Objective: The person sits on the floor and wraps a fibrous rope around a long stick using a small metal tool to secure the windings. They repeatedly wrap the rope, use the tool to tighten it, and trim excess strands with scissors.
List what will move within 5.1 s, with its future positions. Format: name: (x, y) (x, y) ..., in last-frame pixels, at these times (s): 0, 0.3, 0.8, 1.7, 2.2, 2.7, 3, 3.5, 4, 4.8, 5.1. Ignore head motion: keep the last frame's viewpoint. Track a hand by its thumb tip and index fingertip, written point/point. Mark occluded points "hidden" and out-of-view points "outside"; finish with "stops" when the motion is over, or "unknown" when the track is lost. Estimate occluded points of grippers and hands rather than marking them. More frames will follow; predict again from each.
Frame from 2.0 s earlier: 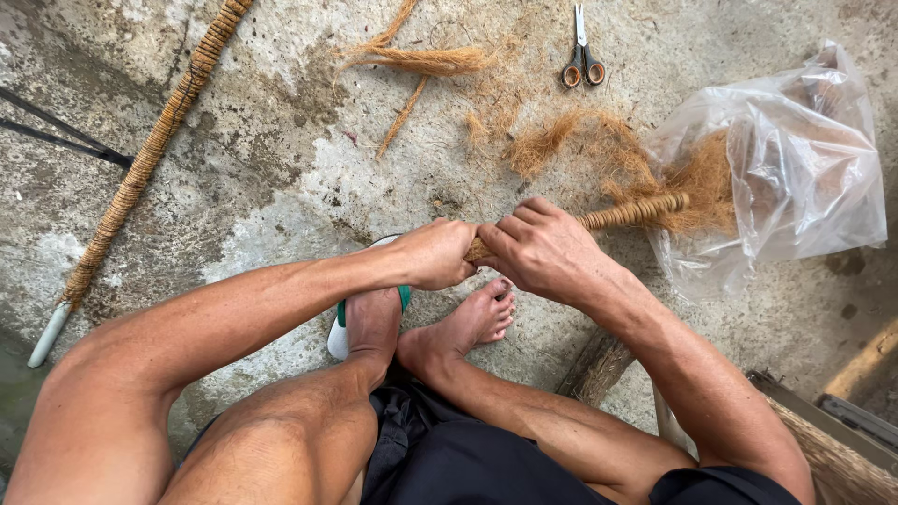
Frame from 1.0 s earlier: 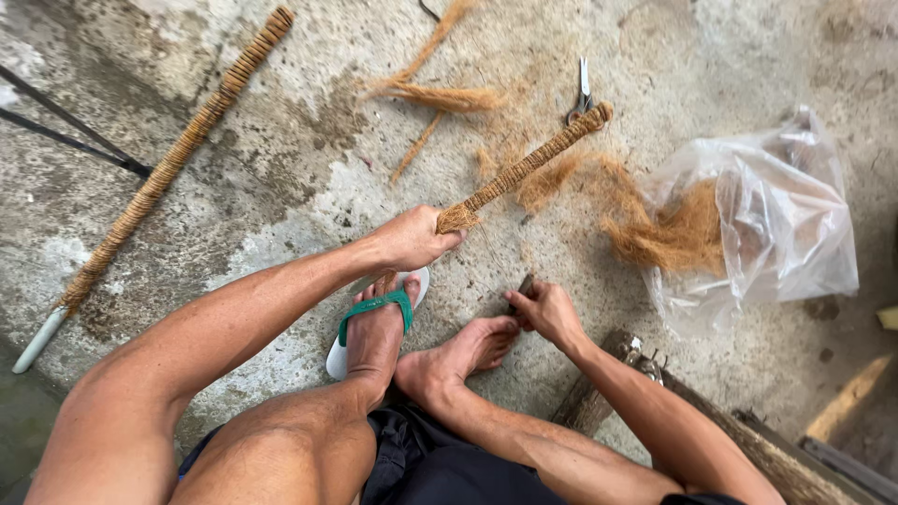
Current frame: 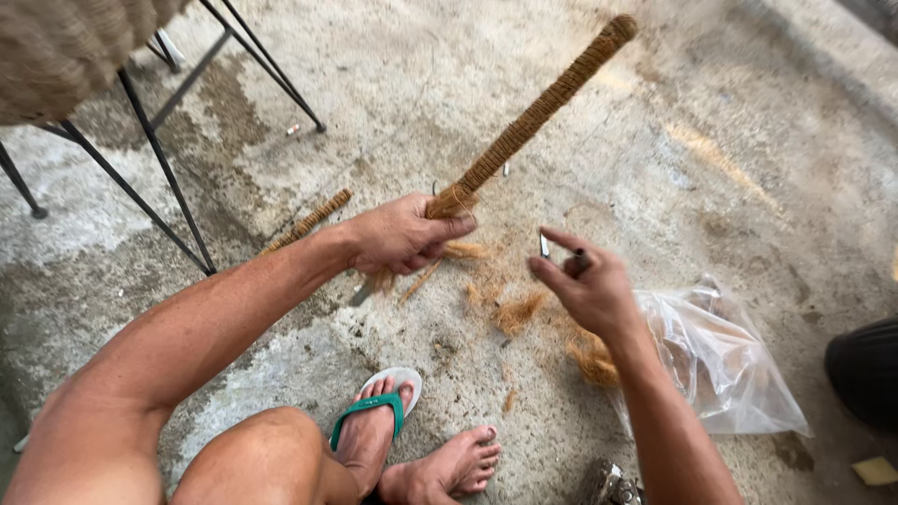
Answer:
coir-wrapped grey pole: (474, 178) (478, 166) (499, 199) (497, 248) (492, 307) (485, 362) (486, 388) (520, 297) (491, 279) (479, 327) (475, 348)
short metal tube: (577, 264) (551, 288) (559, 327) (528, 400) (538, 403) (574, 351) (566, 342) (546, 328) (508, 363) (515, 396) (516, 393)
left hand: (469, 227)/(437, 240) (475, 221)/(422, 237) (461, 249)/(425, 270) (476, 276)/(458, 283) (475, 330)/(439, 313) (456, 382)/(437, 344) (457, 366)/(448, 353) (491, 347)/(445, 350) (473, 317)/(441, 322) (451, 351)/(427, 348) (445, 367)/(427, 359)
right hand: (540, 265)/(544, 242) (522, 268)/(540, 303) (530, 301)/(554, 336) (506, 348)/(539, 383) (512, 349)/(541, 370) (530, 340)/(569, 354) (521, 354)/(548, 358) (511, 321)/(521, 347) (483, 344)/(499, 359) (505, 371)/(521, 375) (502, 367)/(523, 374)

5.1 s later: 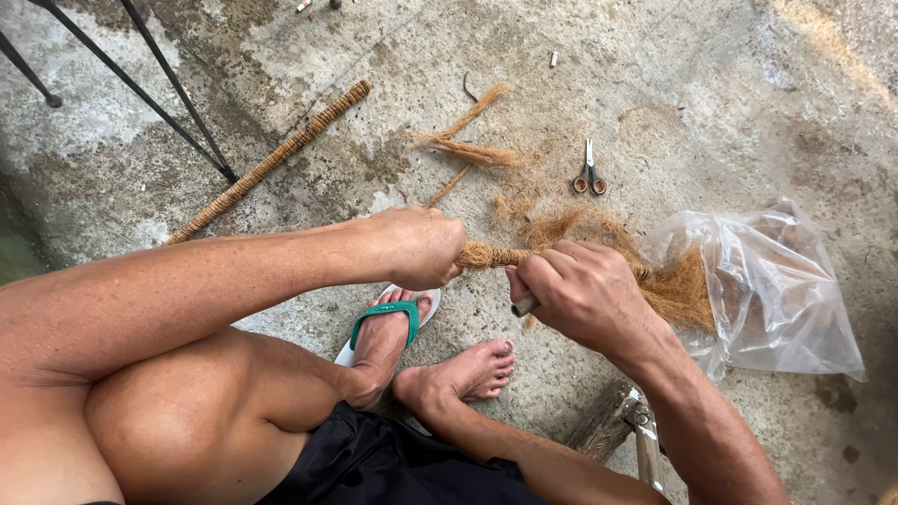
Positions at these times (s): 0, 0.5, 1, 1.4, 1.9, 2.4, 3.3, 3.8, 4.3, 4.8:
coir-wrapped grey pole: (484, 255) (480, 262) (473, 294) (480, 329) (490, 144) (478, 159) (503, 305) (539, 193) (482, 137) (471, 158)
short metal tube: (528, 304) (524, 319) (532, 314) (540, 304) (560, 273) (481, 321) (619, 242) (561, 255) (521, 285) (474, 348)
left hand: (450, 276)/(431, 267) (447, 284)/(422, 278) (429, 295)/(422, 290) (437, 333)/(417, 321) (469, 196)/(440, 204) (451, 190)/(437, 200) (469, 279)/(458, 269) (491, 224)/(483, 221) (452, 175)/(436, 185) (414, 173)/(414, 183)
right hand: (512, 276)/(537, 285) (506, 290)/(535, 301) (500, 301)/(538, 309) (506, 323)/(514, 322) (542, 245)/(528, 245) (483, 306)/(492, 295) (562, 247)/(621, 263) (536, 245)/(542, 278) (488, 270)/(509, 288) (474, 305)/(497, 321)

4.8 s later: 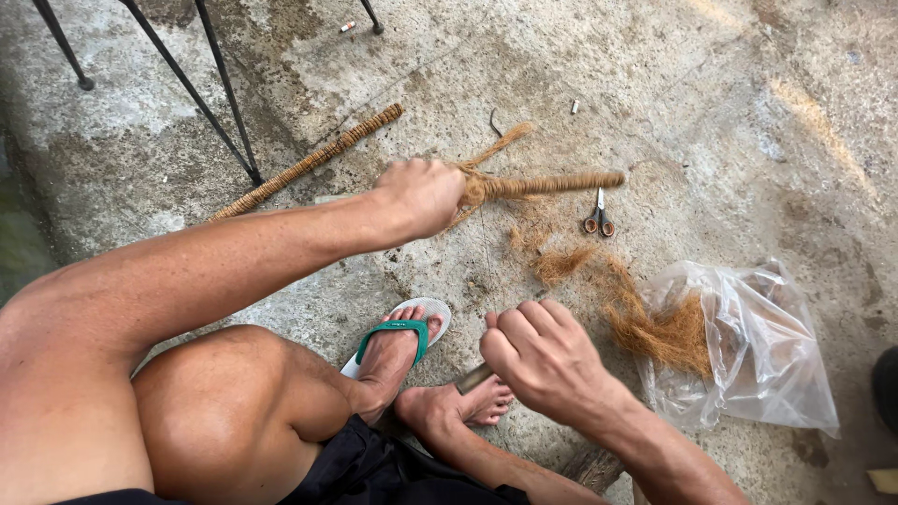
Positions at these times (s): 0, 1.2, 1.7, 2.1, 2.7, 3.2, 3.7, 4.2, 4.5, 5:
coir-wrapped grey pole: (488, 188) (578, 138) (504, 195) (500, 291) (496, 318) (543, 216) (521, 161) (523, 156) (512, 176) (507, 244)
short metal tube: (484, 373) (564, 236) (504, 271) (554, 262) (574, 250) (536, 238) (551, 221) (555, 247) (493, 285) (554, 290)
left hand: (432, 194)/(430, 204) (523, 154)/(511, 166) (469, 179)/(468, 177) (480, 272)/(472, 264) (471, 290)/(475, 281) (485, 248)/(472, 241) (485, 165)/(484, 203) (486, 169)/(467, 195) (476, 189)/(459, 186) (494, 257)/(474, 238)
right hand: (488, 330)/(509, 349) (540, 220)/(545, 258) (488, 271)/(520, 271) (528, 264)/(555, 269) (533, 267)/(578, 274) (516, 237)/(528, 262) (527, 211)/(532, 235) (515, 220)/(531, 254) (480, 255)/(512, 278) (532, 259)/(559, 275)

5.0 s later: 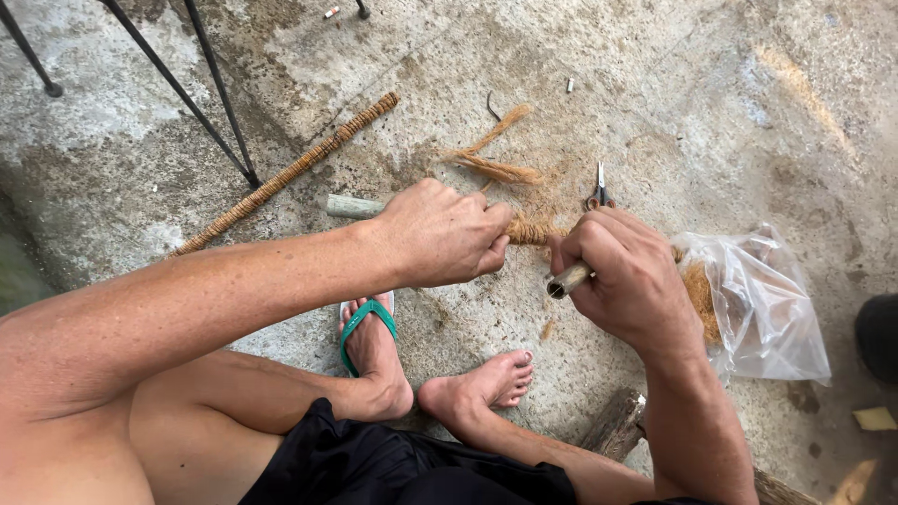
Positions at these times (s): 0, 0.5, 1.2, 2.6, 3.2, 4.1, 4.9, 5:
coir-wrapped grey pole: (516, 230) (524, 288) (556, 228) (514, 287) (517, 302) (492, 94) (532, 315) (544, 317)
short metal tube: (572, 278) (598, 243) (549, 212) (618, 234) (618, 224) (479, 256) (672, 225) (661, 202)
left hand: (503, 245)/(481, 225) (503, 295)/(485, 265) (502, 252)/(480, 232) (484, 268)/(483, 256) (485, 281)/(483, 269) (443, 104)/(433, 112) (502, 285)/(490, 272) (507, 283)/(489, 272)
right hand: (548, 247)/(577, 263) (551, 249)/(590, 257) (530, 230)/(519, 253) (563, 232)/(614, 244) (562, 240)/(616, 250) (457, 241)/(474, 260) (610, 218)/(657, 244) (595, 210)/(641, 234)

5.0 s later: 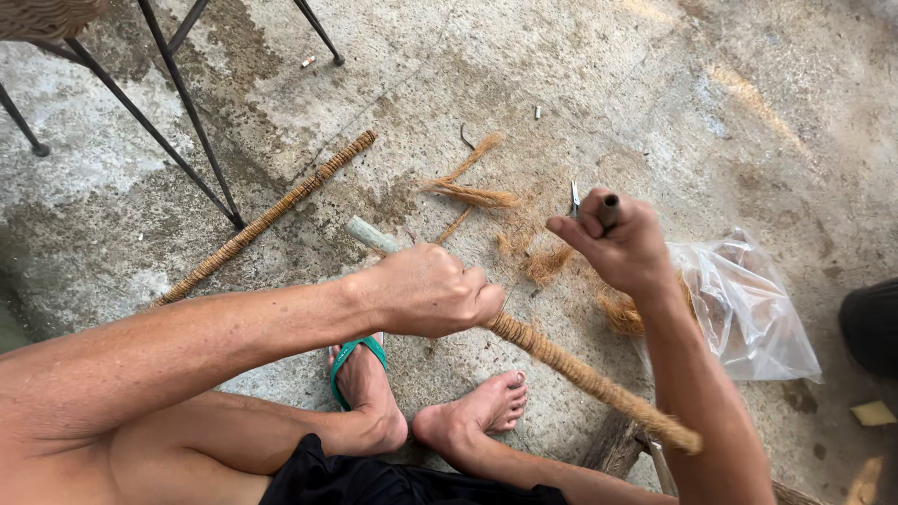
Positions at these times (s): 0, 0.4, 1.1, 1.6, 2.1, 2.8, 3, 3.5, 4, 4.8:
coir-wrapped grey pole: (516, 332) (469, 122) (428, 144) (474, 308) (500, 146) (453, 210) (462, 266) (535, 262) (495, 126) (492, 160)
short metal tube: (609, 213) (511, 233) (452, 314) (594, 233) (509, 223) (470, 302) (516, 280) (538, 218) (561, 194) (469, 260)
left hand: (478, 304)/(459, 295) (426, 158)/(422, 169) (388, 127)/(381, 145) (451, 272)/(432, 269) (438, 178)/(412, 193) (420, 192)/(414, 200) (432, 238)/(418, 240) (473, 260)/(451, 256) (454, 150)/(465, 190) (470, 192)/(461, 187)
right hand: (552, 227)/(596, 245) (483, 230)/(493, 257) (441, 272)/(463, 290) (545, 212)/(580, 237) (476, 222)/(495, 252) (480, 270)/(492, 283) (491, 253)/(520, 268) (493, 240)/(521, 249) (529, 188)/(544, 219) (460, 254)/(481, 252)

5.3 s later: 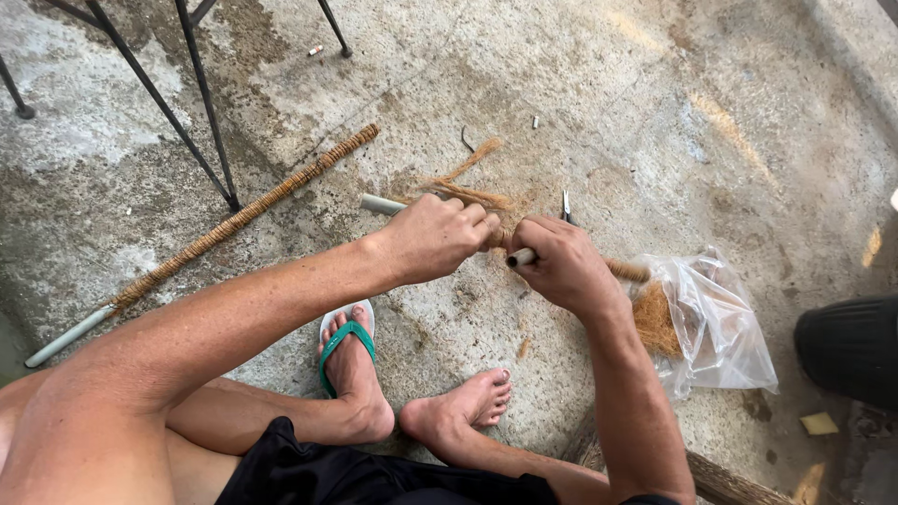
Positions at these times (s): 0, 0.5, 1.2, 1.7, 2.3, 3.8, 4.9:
coir-wrapped grey pole: (502, 237) (502, 301) (529, 132) (538, 107) (612, 163) (543, 198) (551, 241)
short metal tube: (523, 257) (550, 241) (538, 201) (545, 210) (739, 123) (543, 271) (571, 270)
left hand: (468, 237)/(480, 221) (466, 285)/(494, 273) (500, 159)/(502, 153) (521, 115)/(512, 102) (595, 164)/(596, 140) (519, 219)/(511, 215) (509, 234)/(513, 265)
right hand: (507, 253)/(525, 251) (513, 268)/(546, 265) (521, 197)/(518, 226) (534, 206)/(549, 219) (684, 111)/(730, 141) (520, 254)/(528, 280) (548, 257)/(550, 271)

